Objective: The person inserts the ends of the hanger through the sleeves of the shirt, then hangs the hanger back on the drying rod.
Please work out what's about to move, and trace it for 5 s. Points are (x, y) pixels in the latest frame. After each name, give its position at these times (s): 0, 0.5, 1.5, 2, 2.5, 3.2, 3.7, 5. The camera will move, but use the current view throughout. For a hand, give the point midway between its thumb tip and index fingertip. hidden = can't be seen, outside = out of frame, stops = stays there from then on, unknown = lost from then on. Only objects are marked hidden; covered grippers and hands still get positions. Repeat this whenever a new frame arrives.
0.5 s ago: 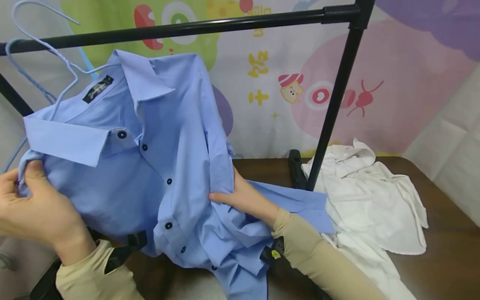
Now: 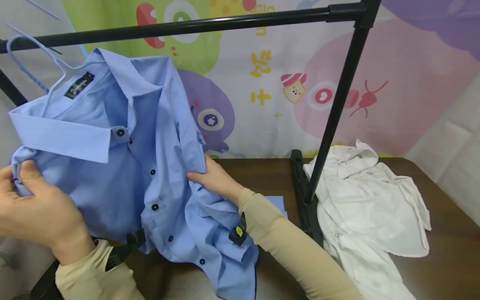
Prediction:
light blue button-up shirt: (139, 163) (139, 171) (140, 179) stops
light blue wire hanger: (57, 61) (89, 77) (74, 89) stops
left hand: (37, 158) (49, 157) (26, 172) (8, 163) (71, 153) (141, 147) (185, 152) (317, 216)
right hand: (191, 159) (196, 165) (212, 174) (221, 176) (237, 168) (276, 168) (315, 166) (343, 169)

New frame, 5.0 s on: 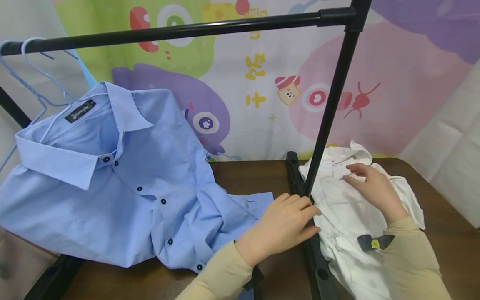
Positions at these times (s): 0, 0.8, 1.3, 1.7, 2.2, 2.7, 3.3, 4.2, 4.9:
white button-up shirt: (356, 212) (355, 222) (359, 222) (361, 223) (366, 232) (362, 239) (342, 242) (310, 226) (297, 228)
left hand: (312, 218) (330, 252) (326, 232) (308, 206) (295, 189) (306, 186) (300, 200) (242, 163) (235, 160)
right hand: (338, 170) (335, 190) (339, 188) (349, 174) (347, 182) (334, 200) (318, 206) (315, 196) (297, 205)

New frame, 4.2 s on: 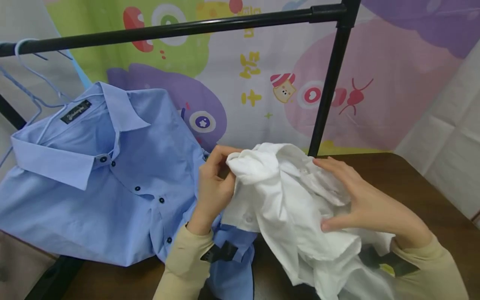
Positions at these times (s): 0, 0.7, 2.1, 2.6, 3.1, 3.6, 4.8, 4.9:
white button-up shirt: (300, 212) (288, 217) (290, 241) (284, 240) (284, 234) (283, 235) (292, 190) (294, 188)
left hand: (238, 160) (231, 157) (286, 192) (265, 181) (258, 184) (264, 190) (263, 168) (262, 166)
right hand: (311, 191) (294, 201) (296, 192) (291, 208) (303, 179) (280, 184) (308, 107) (313, 103)

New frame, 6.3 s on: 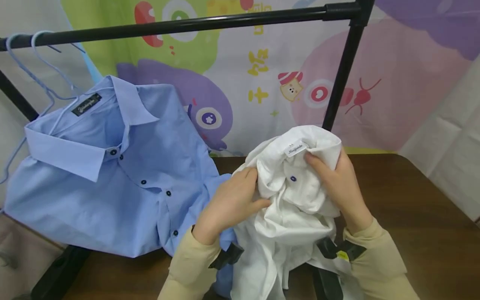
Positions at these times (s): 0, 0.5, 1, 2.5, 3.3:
white button-up shirt: (285, 212) (282, 214) (281, 213) (278, 210) (273, 213)
left hand: (261, 187) (241, 162) (225, 147) (226, 144) (226, 150)
right hand: (307, 149) (306, 156) (323, 154) (315, 152) (303, 154)

